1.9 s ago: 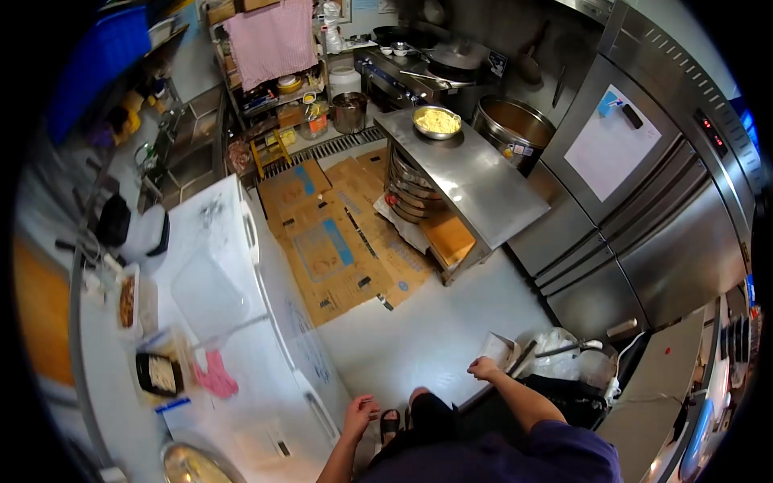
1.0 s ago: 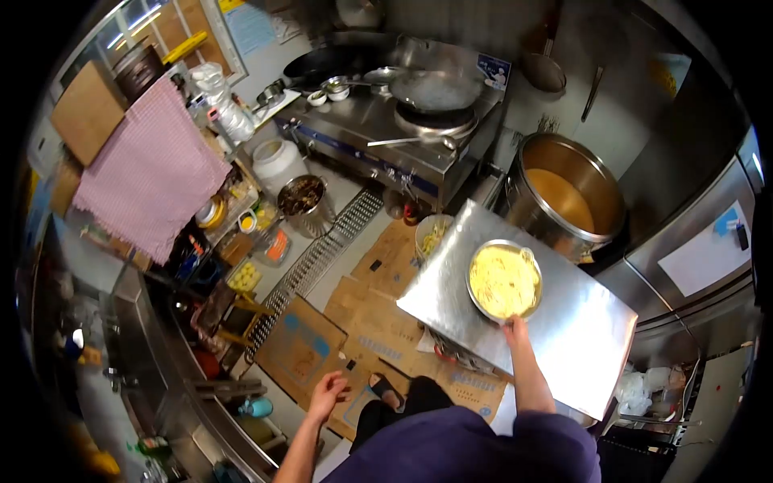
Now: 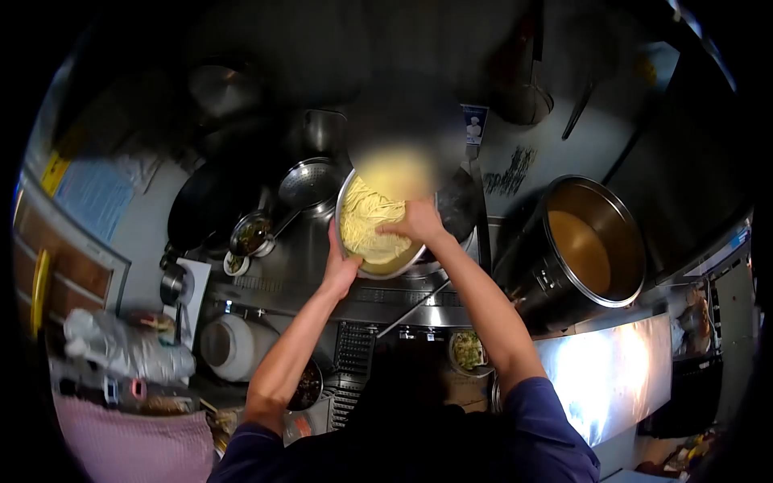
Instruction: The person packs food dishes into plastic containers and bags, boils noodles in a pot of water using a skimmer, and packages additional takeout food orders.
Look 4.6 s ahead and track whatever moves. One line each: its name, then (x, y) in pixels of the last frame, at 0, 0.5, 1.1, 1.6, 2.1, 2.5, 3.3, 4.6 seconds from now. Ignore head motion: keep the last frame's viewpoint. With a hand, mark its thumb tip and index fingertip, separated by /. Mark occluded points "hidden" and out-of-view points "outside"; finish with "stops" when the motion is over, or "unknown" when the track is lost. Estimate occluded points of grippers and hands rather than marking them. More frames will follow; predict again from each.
steel mixing bowl: (382, 222) (378, 165) (396, 129) (375, 107) (392, 113) (400, 120) (298, 229) (279, 348)
yellow noodles: (377, 217) (387, 185) (399, 191) (409, 195) (407, 208) stops
long-handled steel ladle: (418, 305) (418, 305) (418, 305) (418, 305) (418, 305) (418, 305) (436, 290) (435, 248)
left hand: (360, 252)/(341, 218) (343, 171)/(334, 141) (364, 153)/(368, 120) (341, 130)/(346, 96) (346, 131)/(351, 94) (348, 139)/(351, 102) (279, 271)/(278, 261) (277, 385)/(275, 373)
right hand: (388, 224)/(403, 173) (424, 184)/(429, 174) (390, 164)/(407, 149) (408, 152)/(413, 143) (397, 108)/(418, 97) (371, 112)/(375, 102) (389, 316)/(387, 327) (450, 286)/(457, 292)

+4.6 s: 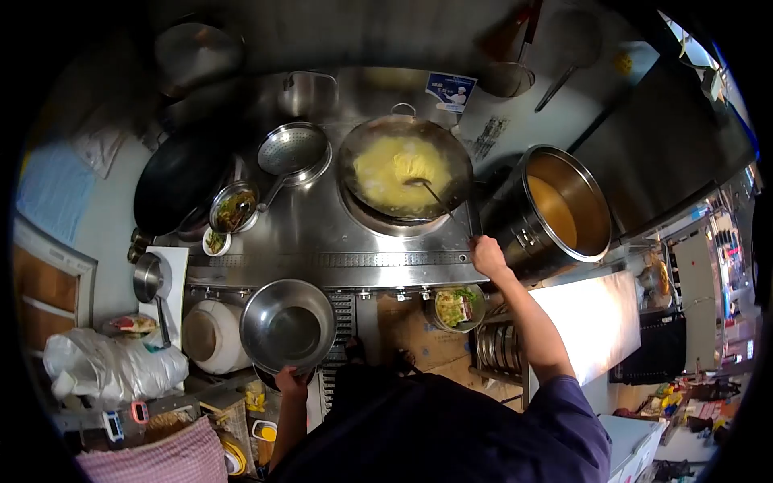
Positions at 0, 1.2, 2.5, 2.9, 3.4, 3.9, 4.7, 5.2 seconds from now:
steel mixing bowl: (287, 327) (284, 313) (295, 312) (286, 318) (281, 322) (291, 305) (284, 302) (284, 306)
long-handled steel ladle: (444, 208) (427, 184) (451, 180) (432, 143) (412, 172) (429, 192) (426, 207) (418, 183)
left hand: (294, 368)/(286, 355) (288, 355)/(285, 343) (299, 354)/(295, 339) (292, 361)/(288, 343) (285, 365)/(287, 352) (290, 350)/(291, 341) (281, 342)/(284, 335) (286, 347)/(287, 335)
right hand: (471, 242)/(474, 247) (456, 221)/(460, 225) (484, 217)/(490, 222) (452, 179)/(458, 180) (438, 200)/(445, 213) (475, 228)/(476, 228) (466, 236)/(473, 239) (443, 217)/(449, 221)

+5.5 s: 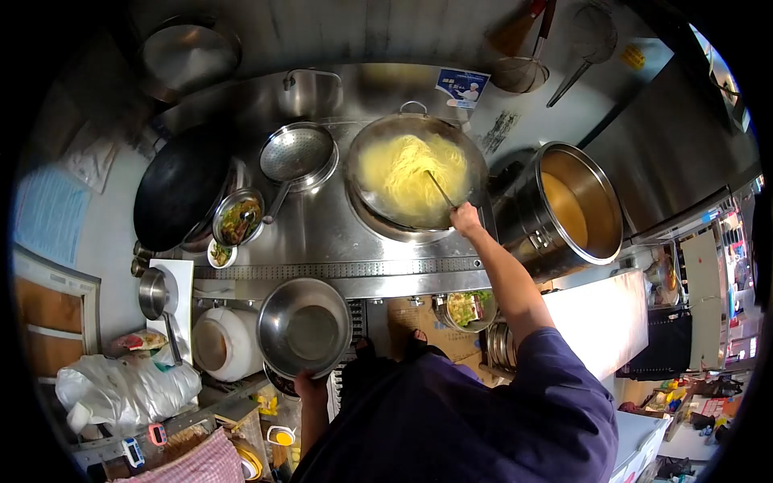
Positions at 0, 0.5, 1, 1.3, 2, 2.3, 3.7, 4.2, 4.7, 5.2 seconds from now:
steel mixing bowl: (304, 328) (306, 322) (303, 324) (297, 334) (300, 335) (302, 330) (292, 407) (272, 450) (264, 442) (503, 379)
long-handled steel ladle: (440, 190) (436, 199) (460, 215) (449, 188) (435, 201) (449, 177) (462, 264) stops
left hand: (309, 370)/(309, 356) (311, 367)/(312, 354) (310, 371)/(309, 361) (304, 376)/(302, 361) (306, 378)/(308, 364) (303, 375)/(303, 359) (304, 458)/(298, 446) outside outside/(279, 475) (497, 447)/(483, 422)
right hand: (455, 210)/(458, 212) (454, 216)/(461, 228) (479, 243)/(482, 246) (468, 222)/(471, 228) (462, 221)/(466, 224) (486, 209)/(495, 213) (379, 346)/(380, 340) (140, 461)/(116, 446) (222, 445)/(216, 427) (530, 430)/(531, 423)

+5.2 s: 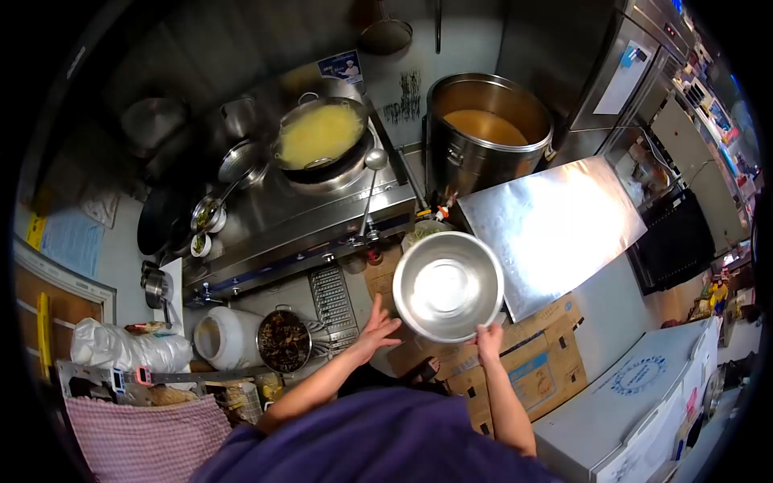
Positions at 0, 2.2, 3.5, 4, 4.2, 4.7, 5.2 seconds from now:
steel mixing bowl: (448, 286) (550, 249) hidden hidden hidden hidden hidden
left hand: (396, 320)/(380, 297) (375, 243)/(380, 238) (633, 285)/(631, 289) (713, 280)/(711, 280) (717, 294)/(717, 295) (727, 298)/(726, 299) (727, 268)/(724, 267)
right hand: (478, 323)/(479, 316) (542, 327)/(541, 333) (689, 342)/(690, 343) (694, 404)/(691, 406) (694, 388)/(693, 394) (739, 298)/(739, 298) (741, 264)/(740, 264)

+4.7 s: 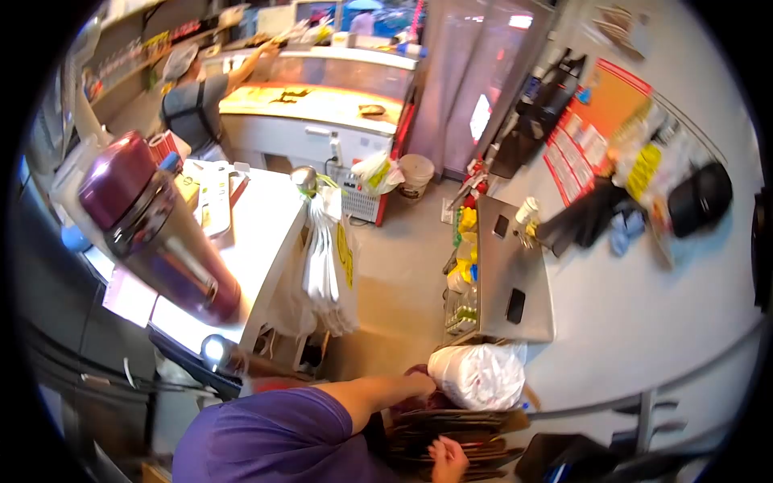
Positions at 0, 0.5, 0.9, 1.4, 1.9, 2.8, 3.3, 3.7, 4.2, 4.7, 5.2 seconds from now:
white paper order receipt: hidden hidden hidden (232, 57) (232, 57) (226, 54) (219, 60) (222, 90) (226, 143) (230, 172) (203, 175)
black takeout container of food: hidden (147, 209) (147, 209) (147, 209) (147, 209) (147, 209) (147, 209) (147, 209) (147, 209) (165, 223) (183, 200)
left hand: (424, 398)/(425, 394) (409, 264)/(405, 265) (359, 213)/(354, 215) (322, 185)/(319, 187) (263, 138)/(261, 142) (225, 59)/(219, 63) (219, 64)/(219, 65) (223, 93)/(222, 95) (224, 145)/(223, 150) (228, 172)/(226, 185) (203, 179)/(201, 192)
right hand: (440, 444)/(440, 439) (435, 240)/(433, 241) (419, 178)/(418, 178) (362, 126)/(361, 127) (279, 95)/(278, 96) (235, 55)/(236, 52) (228, 61)/(228, 61) (221, 85)/(221, 84) (202, 144)/(199, 148) (169, 196)/(169, 196) (181, 174)/(180, 172)

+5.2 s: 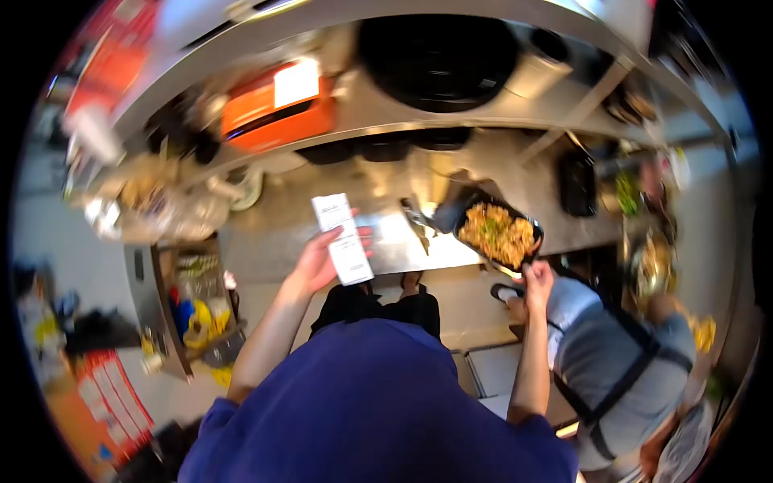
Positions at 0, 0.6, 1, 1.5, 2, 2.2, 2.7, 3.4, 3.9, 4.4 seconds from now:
white paper order receipt: (342, 239) (227, 263) (243, 143) (290, 105) (286, 109) (288, 109) (267, 233) (250, 240) (247, 231) (243, 223)
black takeout container of food: (498, 233) (344, 237) stops
left hand: (336, 229)/(352, 215) (226, 251)/(248, 233) (261, 174)/(287, 166) (290, 137)/(303, 132) (286, 141)/(302, 133) (288, 141)/(305, 134) (262, 225)/(266, 218) (258, 274)/(259, 265) (246, 177)/(251, 173) (250, 168)/(252, 163)
right hand: (522, 265)/(527, 267) (358, 254)/(371, 242) (256, 140)/(269, 129) (287, 78)/(308, 58) (286, 79)/(303, 70) (292, 74)/(304, 69) (279, 192)/(289, 187) (269, 163)/(270, 153) (257, 172)/(261, 169) (259, 167)/(261, 162)

